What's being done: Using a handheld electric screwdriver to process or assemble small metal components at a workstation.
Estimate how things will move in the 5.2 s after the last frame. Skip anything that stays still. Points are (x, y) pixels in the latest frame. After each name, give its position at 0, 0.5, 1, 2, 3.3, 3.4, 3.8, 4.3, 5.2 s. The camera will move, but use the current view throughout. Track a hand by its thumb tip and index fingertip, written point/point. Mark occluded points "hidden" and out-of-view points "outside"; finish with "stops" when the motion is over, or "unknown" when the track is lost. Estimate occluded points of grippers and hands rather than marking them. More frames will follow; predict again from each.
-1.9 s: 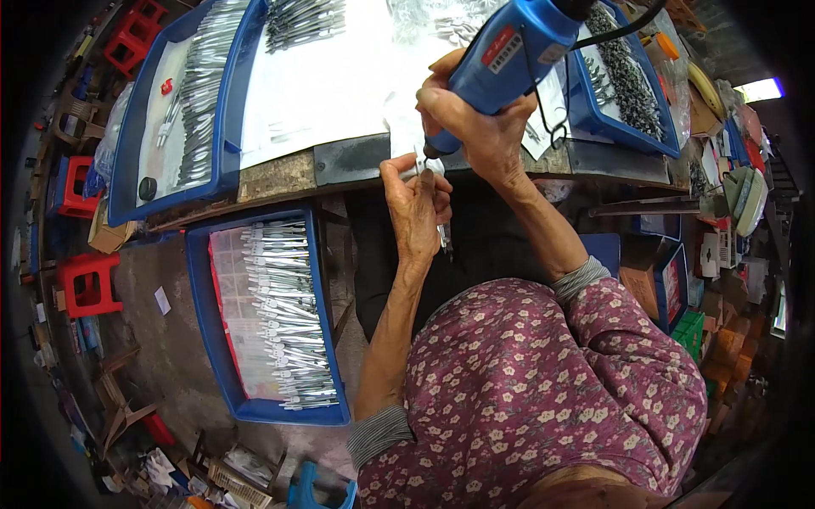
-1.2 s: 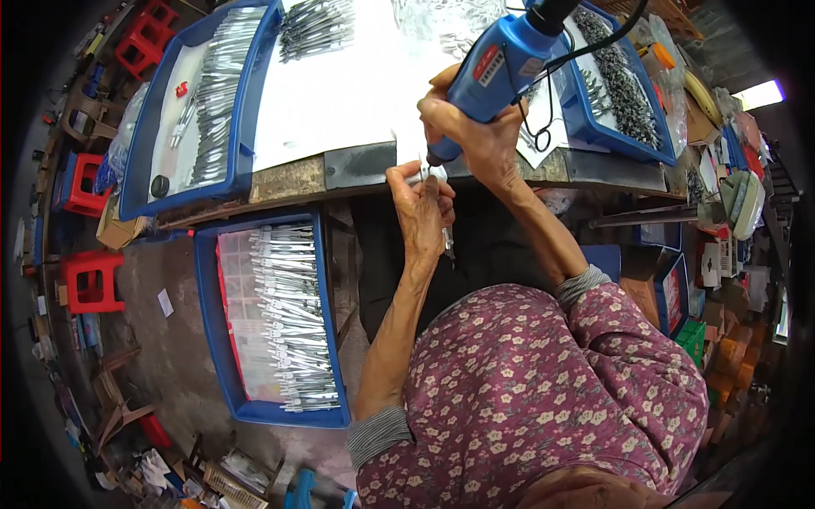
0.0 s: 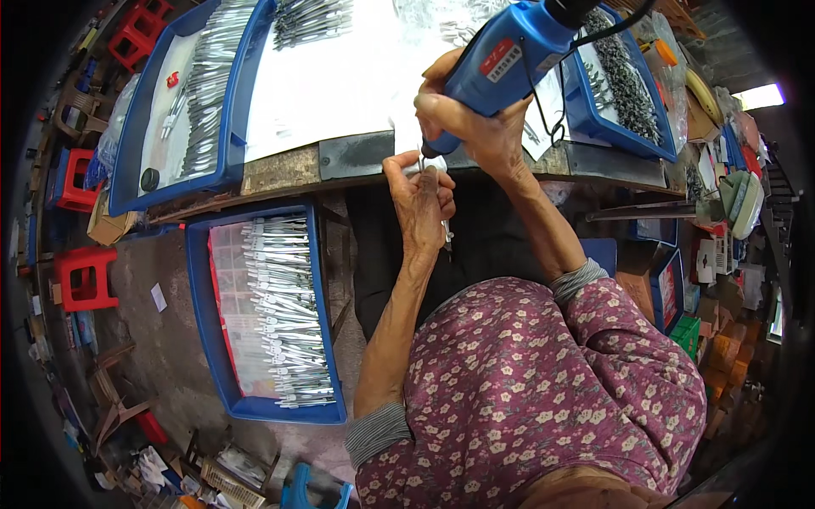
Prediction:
blue electric screwdriver: (504, 61) (498, 69) (506, 55) (496, 73) (505, 132) (506, 137) (510, 145) (510, 144) (524, 88)
slim silver metal component: (437, 201) (436, 200) (439, 193) (282, 351) hidden hidden hidden hidden hidden
slim silver metal component: hidden hidden hidden hidden hidden hidden hidden outside (427, 193)
left hand: (433, 163)/(421, 159) (432, 161)/(420, 160) (430, 163)/(419, 156) (270, 343)/(268, 344) (308, 16)/(311, 25) (308, 6)/(309, 5) (314, 5)/outside outside (435, 164)/(416, 157)
right hand: (424, 97)/(430, 74) (419, 103)/(422, 93) (432, 93)/(433, 79) (428, 95)/(428, 81) (434, 134)/(447, 122) (434, 136)/(446, 117) (427, 140)/(447, 113) (437, 140)/(450, 124) (447, 101)/(456, 82)

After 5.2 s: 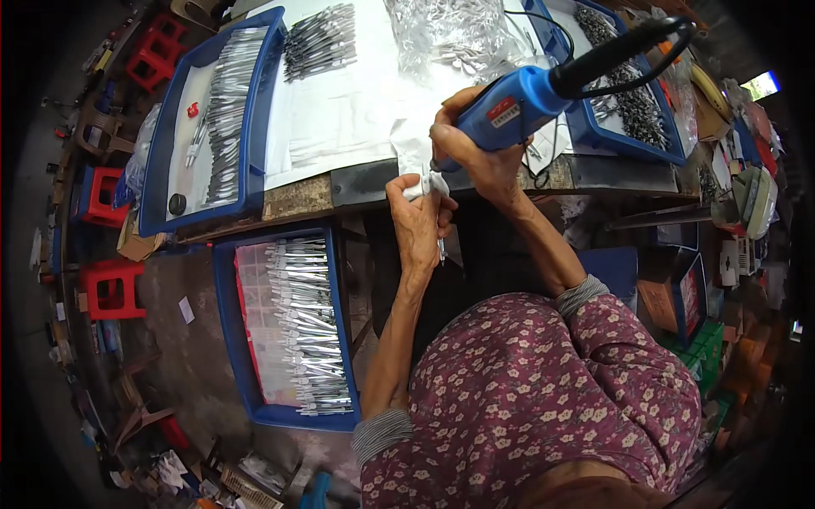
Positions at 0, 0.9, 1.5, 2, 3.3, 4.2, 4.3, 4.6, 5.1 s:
blue electric screwdriver: (509, 111) (501, 101) (494, 91) (483, 99) (482, 98) (494, 88) (490, 86) (500, 87) (505, 91)
slim silver metal component: (433, 214) (437, 216) (440, 216) (439, 221) (440, 219) (434, 223) (426, 230) (339, 330) (310, 380)
left hand: (438, 187)/(422, 180) (439, 185)/(421, 179) (439, 184)/(423, 180) (438, 184)/(423, 182) (436, 177)/(421, 179) (434, 199)/(418, 188) (427, 209)/(409, 197) (323, 311)/(322, 306) (303, 366)/(302, 367)
right hand: (437, 130)/(445, 111) (428, 131)/(432, 111) (417, 130)/(421, 113) (416, 132)/(420, 117) (404, 135)/(409, 127) (428, 113)/(430, 96) (425, 113)/(427, 95) (439, 110)/(434, 98) (451, 118)/(432, 102)

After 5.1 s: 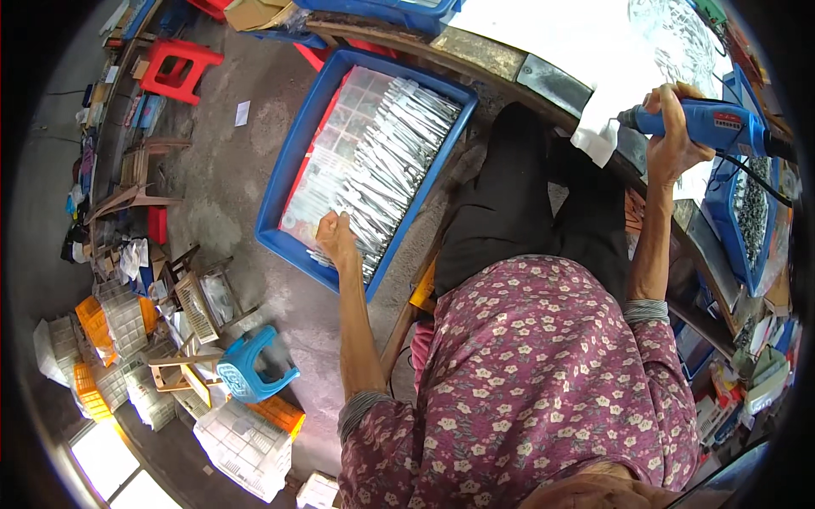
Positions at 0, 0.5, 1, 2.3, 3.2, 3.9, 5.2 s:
blue electric screwdriver: (716, 125) (702, 141) (688, 144) (683, 158) (702, 134) (713, 136) (703, 109)
slim silver metal component: hidden hidden hidden outside (585, 173) (586, 162) (594, 165)
left hand: (345, 214)/(342, 214) (346, 189)/(336, 184) outside outside (600, 154)/(605, 140) (609, 135)/(597, 119) (618, 131)/(597, 119)
right hand: (661, 103)/(667, 81) (648, 100)/(658, 99) (643, 103)/(652, 103) (642, 117)/(663, 113) (650, 97)/(663, 94) (662, 99)/(673, 94) (645, 88)/(654, 86)

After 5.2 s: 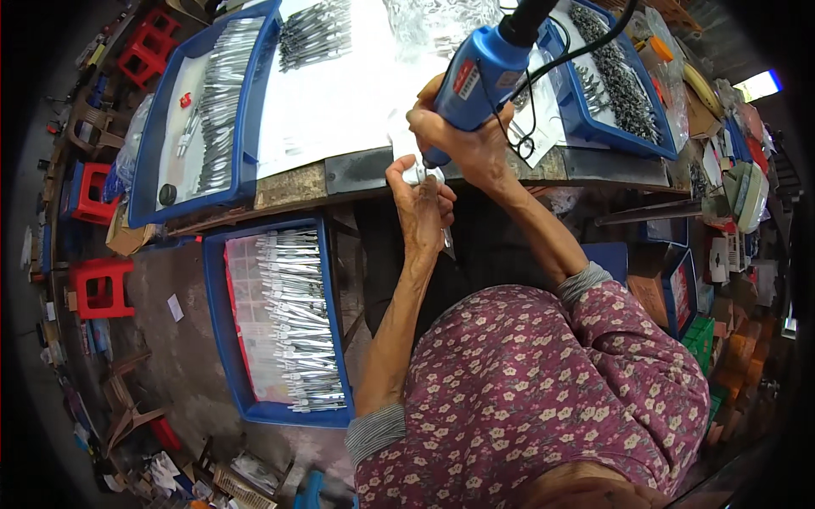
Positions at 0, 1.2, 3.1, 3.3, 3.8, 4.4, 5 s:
blue electric screwdriver: (480, 80) (486, 77) (498, 76) (487, 87) (491, 105) (483, 133) (491, 120)
slim silver metal component: (436, 206) (436, 208) (303, 371) hidden hidden hidden hidden
left hand: (430, 166)/(417, 160) (431, 168)/(418, 161) (293, 361)/(289, 365) (292, 367)/(283, 370) (307, 122)/(304, 109) (339, 31)/(344, 27) (321, 17)/(316, 10)
right hand: (414, 118)/(421, 108) (409, 116)/(414, 104) (433, 100)/(430, 92) (430, 108)/(431, 109) (422, 119)/(429, 114) (424, 139)/(434, 122) (431, 125)/(445, 109)

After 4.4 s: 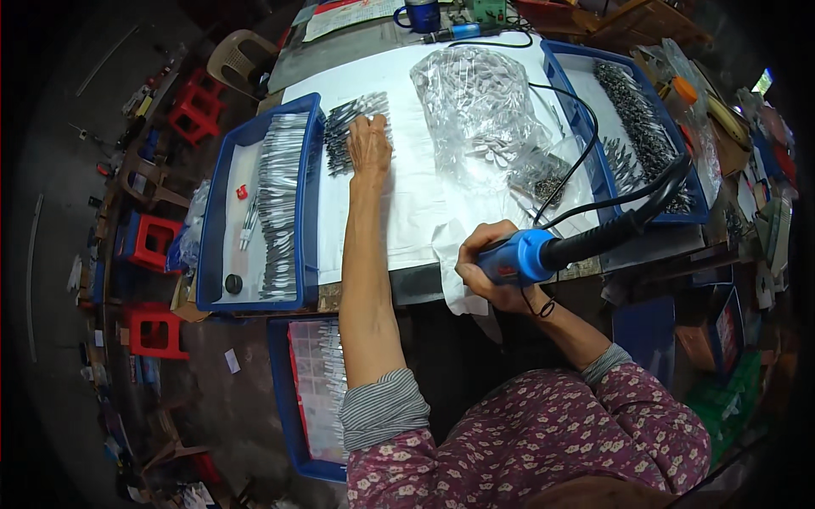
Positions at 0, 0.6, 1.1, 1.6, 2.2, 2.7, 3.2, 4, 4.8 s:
blue electric screwdriver: (516, 258) (523, 246) (526, 214) (527, 218) (539, 228) (530, 224) (505, 216) (509, 218) (479, 227)
slim silver metal component: hidden (334, 129) (455, 330) (475, 315) stops
left hand: (379, 130)/(383, 125) (359, 131)/(353, 124) (456, 299)/(447, 278) (474, 285)/(459, 265) (474, 284)/(461, 270) (475, 285)/(462, 272) stops
right hand: (464, 267)/(472, 253) (469, 255)/(481, 240) (462, 239)/(469, 225) (466, 243)/(470, 229) (471, 256)/(475, 236) (467, 255)/(471, 235) (451, 255)/(455, 239) (451, 256)/(453, 236) (433, 260)/(437, 248)

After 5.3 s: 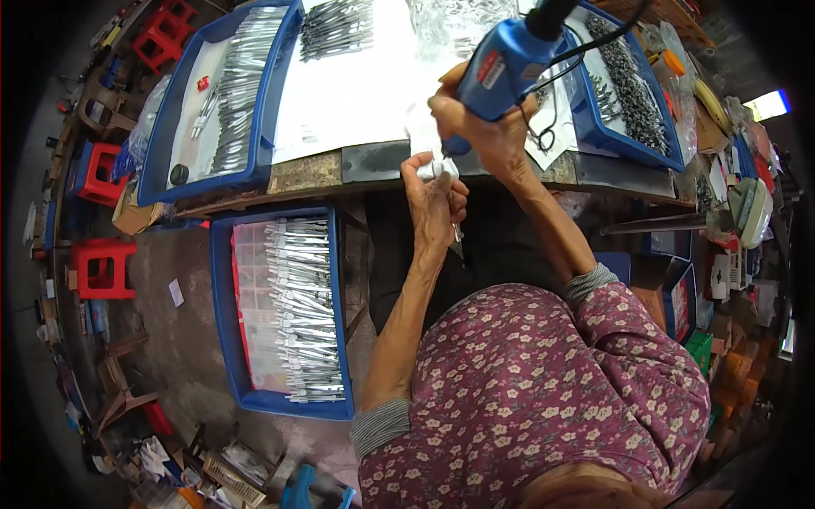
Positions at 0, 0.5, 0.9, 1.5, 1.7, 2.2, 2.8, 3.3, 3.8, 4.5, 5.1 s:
blue electric screwdriver: (503, 70) (500, 68) (504, 72) (514, 88) (514, 94) (509, 118) (507, 128) (524, 94) (521, 89) (523, 90) (518, 85)
slim silver metal component: (450, 204) (430, 230) (295, 341) hidden hidden hidden hidden hidden hidden hidden hidden
slim silver metal component: hidden hidden hidden hidden hidden hidden hidden (397, 149) (443, 208) stops
left hand: (447, 169)/(434, 158) (431, 207)/(420, 192) (288, 328)/(280, 325) (281, 353)/(275, 354) (270, 298)/(259, 292) (358, 40)/(363, 29) (350, 41)/(358, 27) (404, 120)/(384, 109) (445, 174)/(434, 162) (439, 165)/(432, 160) (441, 163)/(432, 161)
right hand: (434, 101)/(439, 88) (439, 95)/(443, 80) (443, 95)/(445, 78) (448, 102)/(455, 90) (447, 107)/(456, 94) (452, 116)/(458, 114) (451, 127)/(466, 109) (453, 105)/(463, 93) (455, 102)/(461, 90) (453, 109)/(459, 91) (445, 110)/(452, 95)

